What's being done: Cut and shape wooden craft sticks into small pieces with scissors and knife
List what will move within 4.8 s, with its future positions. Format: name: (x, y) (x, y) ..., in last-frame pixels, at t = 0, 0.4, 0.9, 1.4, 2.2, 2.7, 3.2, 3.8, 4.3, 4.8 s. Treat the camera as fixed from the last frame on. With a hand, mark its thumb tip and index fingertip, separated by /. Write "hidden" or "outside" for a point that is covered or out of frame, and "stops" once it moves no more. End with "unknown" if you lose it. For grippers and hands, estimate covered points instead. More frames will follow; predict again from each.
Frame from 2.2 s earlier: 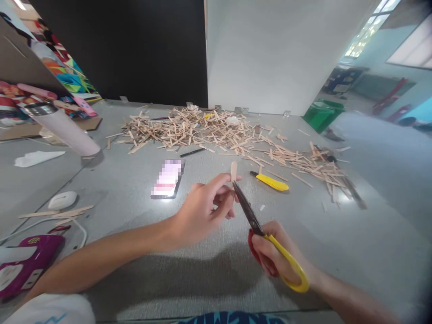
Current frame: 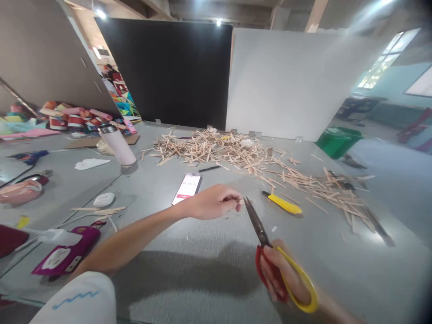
wooden craft stick: (240, 201) (238, 199) (243, 193) (251, 192) (250, 193) (244, 187) (249, 191) (250, 186) stops
left hand: (238, 203)/(238, 215) (239, 197)/(234, 212) (239, 191)/(235, 206) (244, 201)/(244, 210) (240, 202)/(243, 209) (242, 196)/(243, 197) (247, 204)/(248, 202) (249, 204)/(248, 201) (248, 203)/(249, 196) (247, 204)/(248, 197)
right hand: (261, 243)/(274, 281) (263, 244)/(272, 276) (260, 246)/(268, 272) (261, 245)/(271, 283) (263, 243)/(283, 283) (268, 244)/(274, 277) (264, 245)/(274, 284) (261, 237)/(271, 276) (258, 239)/(264, 273) (259, 238)/(273, 276)

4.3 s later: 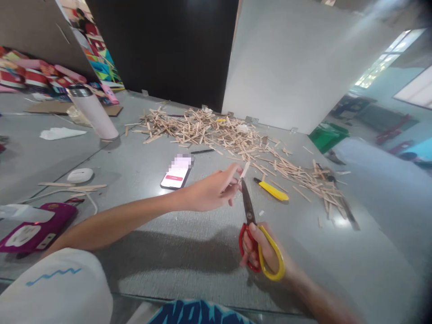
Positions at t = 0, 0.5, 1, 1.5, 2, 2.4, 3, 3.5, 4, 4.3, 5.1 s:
wooden craft stick: (244, 172) (245, 173) (244, 174) (245, 176) (227, 153) (231, 156) (235, 168) (230, 166) (227, 176) (224, 177) (237, 172)
left hand: (241, 188)/(243, 181) (240, 189)/(242, 182) (240, 189)/(241, 184) (238, 189)/(244, 183) (219, 168)/(223, 165) (225, 169)/(228, 168) (225, 173)/(237, 172) (217, 162)/(233, 167) (222, 173)/(236, 165) (228, 181)/(237, 174) (236, 165)/(240, 164)
right hand: (247, 222)/(249, 251) (249, 221)/(257, 254) (250, 222)/(259, 257) (249, 223)/(256, 255) (241, 224)/(242, 244) (247, 224)/(248, 248) (248, 221)/(248, 250) (243, 227)/(245, 251) (242, 225)/(244, 247) (242, 230)/(243, 249) (248, 224)/(249, 252)

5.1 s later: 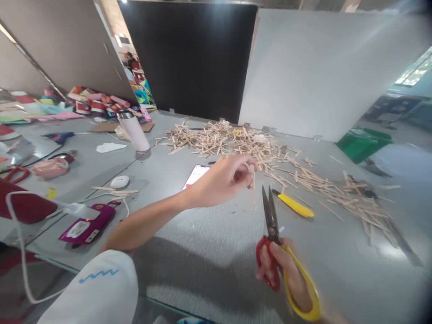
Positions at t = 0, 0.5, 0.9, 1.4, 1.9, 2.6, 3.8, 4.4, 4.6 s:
red and yellow handled scissors: (275, 241) (271, 249) (268, 250) (267, 250) (266, 247) (267, 248) (271, 243) stops
wooden craft stick: (254, 184) (255, 190) (252, 196) (250, 198) (251, 198) (249, 201) (249, 193) (251, 189) (251, 190)
left hand: (252, 176)/(257, 176) (254, 182)/(255, 183) (255, 187)/(253, 193) (255, 187)/(249, 193) (257, 186)/(250, 194) (257, 188)/(247, 196) (253, 184)/(251, 186) (254, 180)/(250, 181) (254, 182)/(251, 182)
right hand: (267, 240)/(268, 273) (260, 246)/(268, 276) (259, 247)/(266, 277) (254, 247)/(267, 278) (256, 245)/(268, 278) (256, 245)/(268, 282) (263, 241)/(273, 279) (263, 243)/(266, 278) (262, 244)/(266, 278)

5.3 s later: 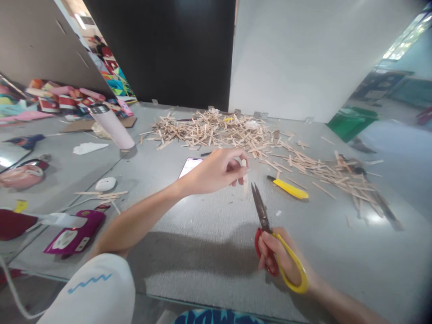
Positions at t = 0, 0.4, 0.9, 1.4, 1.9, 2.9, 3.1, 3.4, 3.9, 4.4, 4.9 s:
wooden craft stick: (245, 180) (257, 175) (257, 176) (259, 174) (258, 174) (256, 175) (255, 176) (254, 176) (251, 177) (252, 180) (249, 177)
left hand: (249, 171)/(246, 173) (247, 175)/(244, 174) (251, 195)/(252, 195) (256, 193)/(252, 191) (258, 191)/(251, 190) (255, 194)/(249, 191) (252, 195)/(247, 192) (248, 195)/(243, 191) (243, 195)/(241, 192) (240, 194)/(240, 194) (239, 189)/(239, 190)
right hand: (259, 230)/(266, 258) (263, 225)/(269, 254) (265, 228)/(268, 253) (262, 230)/(270, 261) (260, 226)/(270, 261) (258, 226)/(269, 258) (259, 225)/(271, 259) (259, 225)/(268, 257) (255, 224)/(264, 253) (255, 228)/(269, 261) (269, 223)/(273, 256)

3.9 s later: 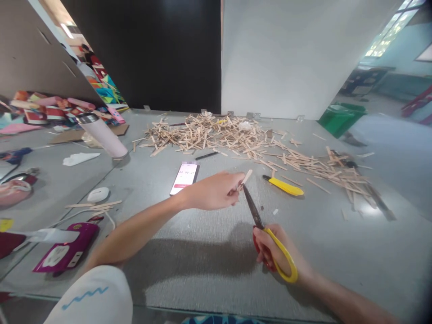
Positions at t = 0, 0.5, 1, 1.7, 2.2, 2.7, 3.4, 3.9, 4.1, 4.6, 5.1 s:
red and yellow handled scissors: (261, 228) (261, 231) (268, 224) (265, 233) (266, 234) (266, 232) (270, 231) stops
wooden craft stick: (246, 178) (246, 181) (243, 178) (245, 175) (245, 176) (235, 153) (247, 172) (250, 181) (250, 180) (249, 181) (251, 178)
left hand: (238, 197)/(236, 193) (235, 196)/(235, 195) (234, 191)/(234, 192) (236, 181)/(239, 189) (233, 183)/(229, 192) (233, 153)/(219, 170) (240, 186)/(250, 180) (242, 191)/(252, 186) (241, 191)/(252, 185) (240, 192)/(252, 187) (246, 194)/(253, 184)
right hand: (252, 225)/(263, 253) (252, 228)/(268, 261) (265, 222)/(272, 256) (265, 233)/(265, 268) (262, 233)/(265, 267) (264, 233)/(265, 266) (267, 233)/(272, 264) (264, 232)/(270, 263) (263, 231)/(271, 265) (270, 229)/(276, 266) (272, 222)/(278, 261)

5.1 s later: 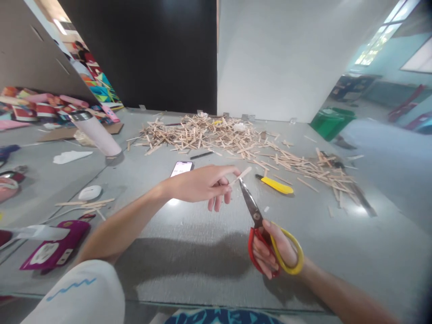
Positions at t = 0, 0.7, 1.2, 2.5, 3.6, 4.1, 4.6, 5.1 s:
wooden craft stick: (241, 176) (238, 173) (240, 173) (242, 178) (239, 161) (239, 150) (233, 156) (242, 169)
left hand: (236, 191)/(243, 182) (233, 188)/(237, 182) (236, 187)/(240, 180) (239, 190)/(241, 185) (229, 164)/(237, 167) (227, 154)/(231, 166) (239, 169)/(235, 168) (246, 182)/(242, 181)
right hand: (261, 217)/(266, 255) (264, 218)/(269, 257) (263, 223)/(258, 260) (255, 227)/(258, 261) (257, 213)/(265, 249) (256, 214)/(261, 249) (260, 225)/(253, 249) (250, 228)/(256, 256)

